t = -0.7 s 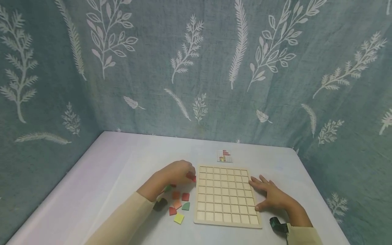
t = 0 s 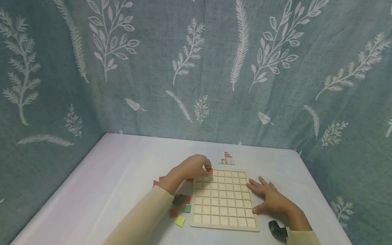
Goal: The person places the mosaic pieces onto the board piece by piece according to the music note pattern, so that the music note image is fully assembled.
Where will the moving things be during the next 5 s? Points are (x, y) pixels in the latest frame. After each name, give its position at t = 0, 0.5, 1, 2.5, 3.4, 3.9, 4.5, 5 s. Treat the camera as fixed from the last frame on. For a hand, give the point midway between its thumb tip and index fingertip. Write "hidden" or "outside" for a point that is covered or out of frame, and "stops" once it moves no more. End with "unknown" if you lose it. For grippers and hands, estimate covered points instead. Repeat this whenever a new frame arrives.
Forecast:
red square tile: (209, 171) (218, 171) (221, 171) stops
red triangle tile: hidden hidden hidden hidden hidden (183, 173) (189, 170) (202, 168)
left hand: (205, 172) (213, 171) (216, 173) (203, 167) (181, 175) (179, 177) (186, 172) (199, 170)

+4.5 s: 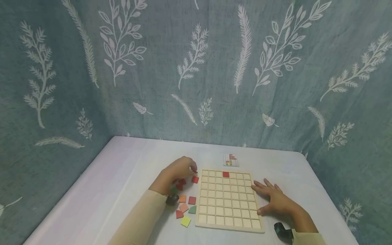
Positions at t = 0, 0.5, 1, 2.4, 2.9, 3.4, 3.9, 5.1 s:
red triangle tile: (194, 171) (207, 169) (220, 170) (233, 174) stops
left hand: (191, 174) (204, 171) (217, 172) (228, 176) (228, 176) (223, 174) (204, 170) (190, 178)

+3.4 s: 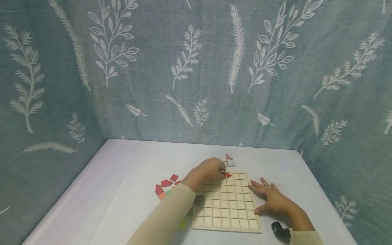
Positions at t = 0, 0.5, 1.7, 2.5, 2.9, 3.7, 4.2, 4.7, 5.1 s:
red square tile: (191, 181) (191, 181) (191, 179) (214, 176) (220, 180) stops
left hand: (219, 174) (200, 171) (186, 179) (210, 178) (216, 181) (218, 184) (221, 183) (220, 184) (217, 182)

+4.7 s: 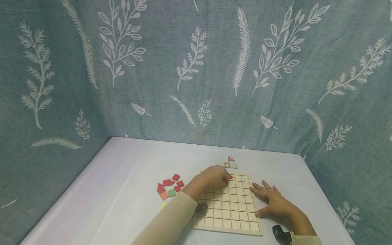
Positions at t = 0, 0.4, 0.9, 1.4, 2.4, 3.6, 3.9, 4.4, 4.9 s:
red square tile: (176, 178) (176, 178) hidden hidden (177, 176) (204, 174) (216, 177) (230, 180) (233, 182)
left hand: (222, 185) (219, 183) (206, 179) (187, 177) (174, 177) (201, 176) (213, 178) (225, 184) (229, 185)

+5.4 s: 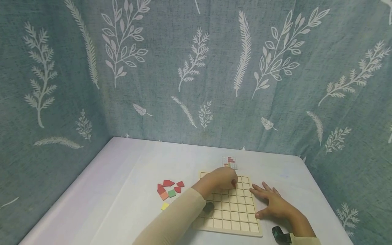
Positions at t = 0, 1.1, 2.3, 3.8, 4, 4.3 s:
red triangle tile: (171, 184) hidden (174, 181) (204, 172) (212, 173) (223, 175)
left hand: (229, 187) (202, 178) (170, 183) (201, 174) (208, 175) (219, 178)

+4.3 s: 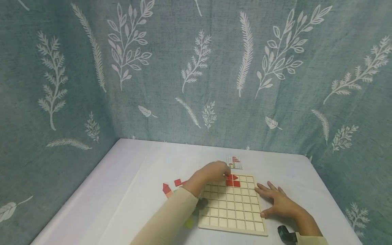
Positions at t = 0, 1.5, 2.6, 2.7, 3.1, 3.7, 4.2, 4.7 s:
red triangle tile: (227, 175) (245, 184) stops
left hand: (223, 178) (239, 186) (238, 186) (238, 186) (227, 181) (200, 178) (186, 182) (175, 184)

